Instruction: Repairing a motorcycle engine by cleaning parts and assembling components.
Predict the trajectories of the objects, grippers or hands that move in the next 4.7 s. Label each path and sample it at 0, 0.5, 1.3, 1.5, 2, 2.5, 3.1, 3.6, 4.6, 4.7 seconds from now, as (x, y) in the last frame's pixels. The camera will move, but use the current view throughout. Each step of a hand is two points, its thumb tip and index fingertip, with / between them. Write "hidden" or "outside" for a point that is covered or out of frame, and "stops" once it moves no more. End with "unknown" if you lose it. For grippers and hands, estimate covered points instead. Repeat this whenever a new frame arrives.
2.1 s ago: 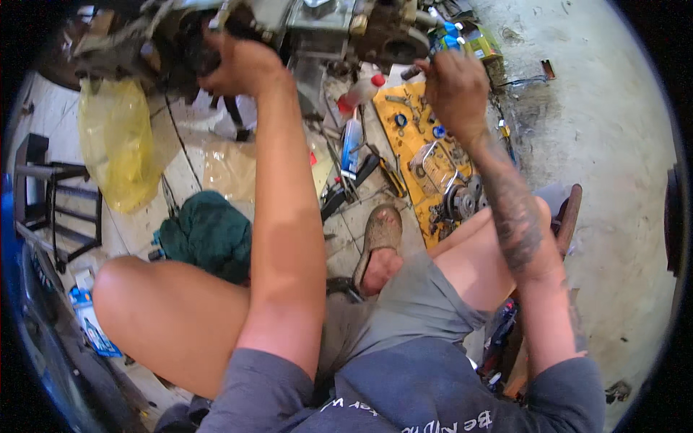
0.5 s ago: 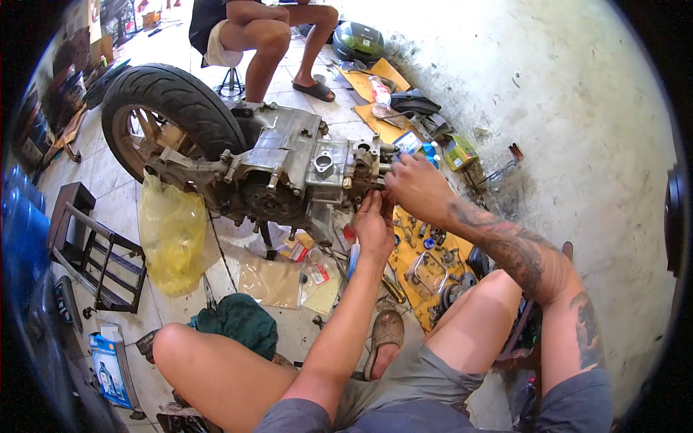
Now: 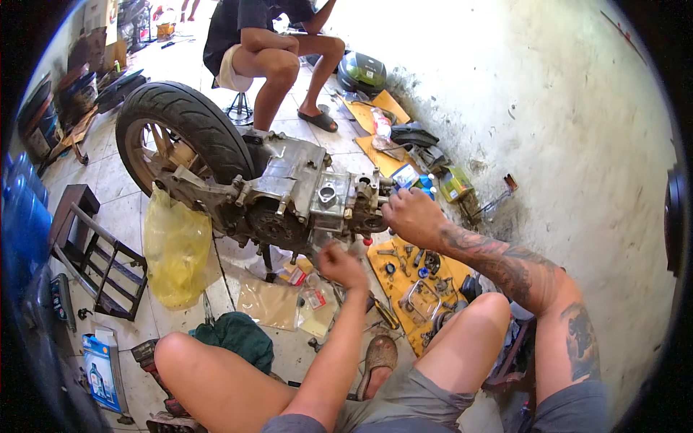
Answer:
dark round engine flywheel: (275, 223) (269, 223) (262, 218) (267, 218) (266, 219) (264, 221) stops
left hand: (327, 241)/(329, 241) (261, 218)/(258, 228) (265, 203)/(258, 211) (270, 202)/(269, 201) (268, 209)/(262, 225) (264, 207)/(259, 217) (257, 196)/(261, 201) (265, 201)/(260, 206) (264, 202)/(268, 196) (262, 202)/(266, 196)
right hand: (393, 219)/(395, 216) (394, 221)/(396, 218) (386, 218)/(392, 212) (389, 218)/(395, 211) (387, 222)/(395, 218) (387, 220)/(397, 221) (366, 263)/(370, 262) (371, 289)/(367, 289) (397, 225)/(401, 223) (396, 221)/(394, 219)

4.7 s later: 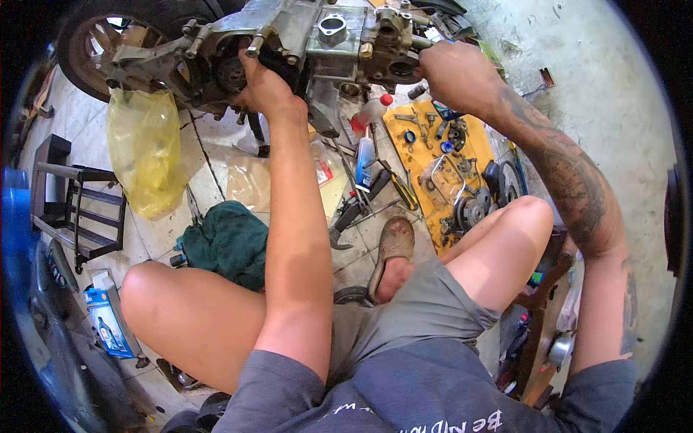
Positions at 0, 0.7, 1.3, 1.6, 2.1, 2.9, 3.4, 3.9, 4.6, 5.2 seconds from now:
dark round engine flywheel: (238, 74) (246, 71) (240, 73) (242, 74) (259, 78) (259, 78) (259, 78) (246, 81) (241, 72) (259, 65)
left hand: (241, 52)/(248, 47) (260, 43)/(239, 68) (243, 52)/(242, 67) (241, 52)/(242, 64) (302, 98)/(300, 100) (403, 68)/(406, 66) (402, 65)/(408, 65) (233, 83)/(228, 100) (252, 47)/(236, 72) (254, 49)/(240, 68)
right hand: (435, 72)/(431, 71) (425, 80)/(442, 79) (414, 80)/(433, 87) (414, 80)/(433, 88) (425, 78)/(437, 80) (432, 78)/(440, 85) (428, 78)/(434, 85) (418, 76)/(436, 88) (412, 77)/(427, 94) (414, 78)/(434, 92)

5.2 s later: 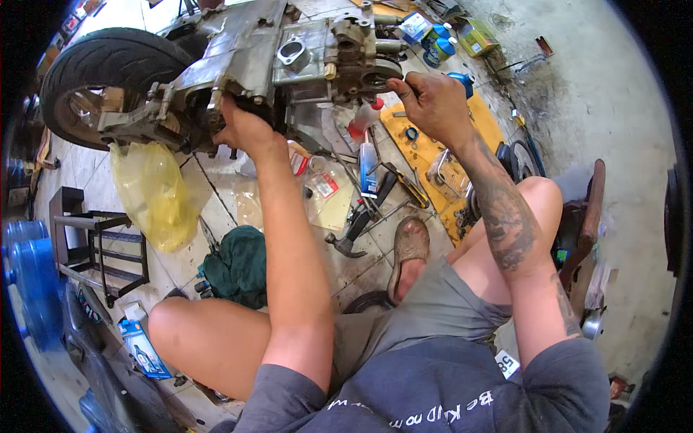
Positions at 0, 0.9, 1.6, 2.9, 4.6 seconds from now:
dark round engine flywheel: (225, 114) (225, 133) stops
dark green rag: (236, 265) (241, 290) (191, 305) (303, 248) hidden
left hand: (224, 90)/(219, 106) (262, 255)/(244, 253) (239, 286)/(222, 256) (321, 403)/(312, 404) (364, 412)/(331, 409)
right hand: (389, 84)/(415, 94) (355, 191)/(359, 185) (185, 250)/(185, 243) (287, 258)/(288, 247) (327, 247)/(317, 245)

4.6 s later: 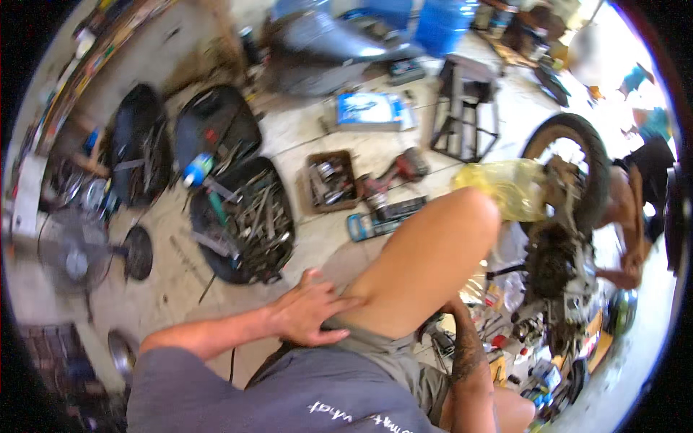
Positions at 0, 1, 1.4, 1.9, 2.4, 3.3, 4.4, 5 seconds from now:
left hand: (341, 334)/(356, 303) (337, 298)/(351, 292) (397, 244)/(403, 242) (344, 259)/(343, 257) (354, 324)/(367, 305) (320, 360)/(328, 350) (285, 277)/(284, 269) (289, 268)/(281, 261)
right hand: (431, 314)/(429, 306) (407, 332)/(414, 326) (445, 300)/(453, 294) (491, 326)/(493, 322) (525, 338)/(528, 330) (497, 313)/(496, 304) (514, 331)/(513, 330) (517, 323)/(516, 322)

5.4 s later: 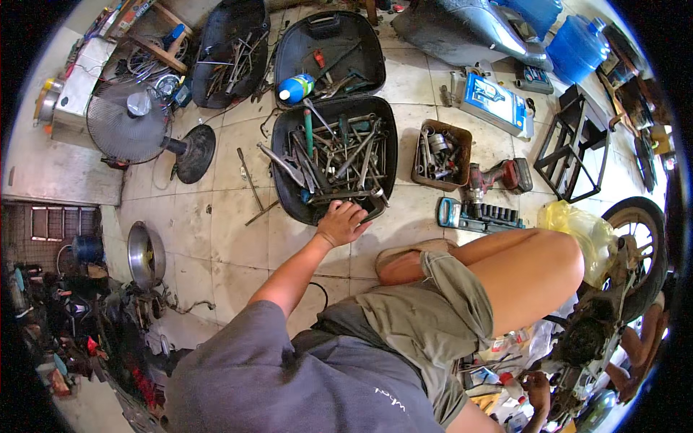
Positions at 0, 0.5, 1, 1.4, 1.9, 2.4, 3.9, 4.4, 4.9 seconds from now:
metal socket wrench handle: hidden hidden hidden hidden hidden (417, 147) (564, 180) (612, 348) (566, 388)
small hex key: hidden hidden hidden hidden hidden hidden hidden (619, 371) (573, 396)
left hand: (369, 223)/(366, 213) (357, 177)/(352, 170) (346, 181)/(347, 171) (401, 188)/(402, 185) (405, 162)/(409, 155) (411, 149)/(421, 148) (560, 185)/(571, 174) (608, 344)/(620, 346) (564, 390)/(567, 388)
right hand: (530, 378)/(529, 376) (540, 376)/(541, 372) (528, 368)/(527, 363) (466, 399)/(469, 397) (436, 383)/(434, 387) (474, 397)/(476, 395) (590, 357)/(587, 361) (618, 378)/(614, 376) (572, 400)/(569, 394)

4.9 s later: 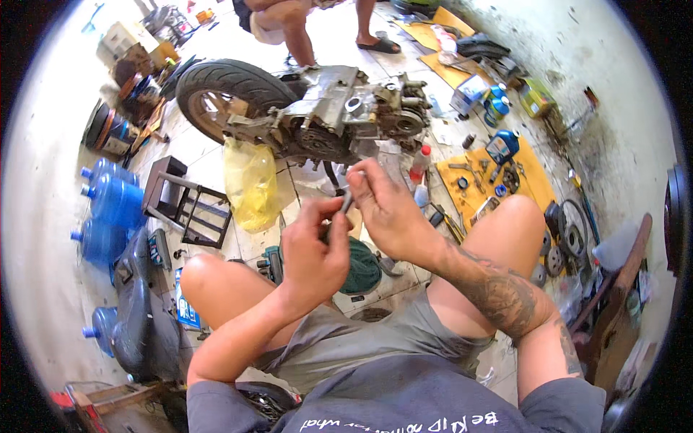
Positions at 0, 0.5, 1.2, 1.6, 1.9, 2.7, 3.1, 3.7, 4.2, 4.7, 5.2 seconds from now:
metal socket wrench handle: (340, 212) (380, 184) (451, 171) (440, 160) (440, 171) hidden hidden (423, 163) (410, 156) (398, 151) (395, 160)
small hex key: (352, 173) (400, 152) hidden hidden hidden hidden (403, 151) (403, 152) (405, 143) (389, 144) (389, 149)
left hand: (343, 215)/(342, 206) (400, 143)/(409, 149) (403, 135)/(407, 138) (401, 137)/(406, 141) (401, 138)/(405, 139) (402, 136)/(406, 137) (404, 135)/(409, 138) (403, 132)/(410, 138) (408, 133)/(412, 137) (308, 152)/(307, 156) (318, 125)/(301, 148)
right hand: (354, 178)/(354, 178) (403, 165)/(410, 165) (403, 164)/(403, 159) (400, 167)/(403, 166) (399, 167)/(400, 160) (400, 158)/(398, 149) (415, 172)/(414, 169) (438, 174)/(436, 167) (413, 171)/(406, 158) (411, 173)/(408, 166) (404, 172)/(409, 168)

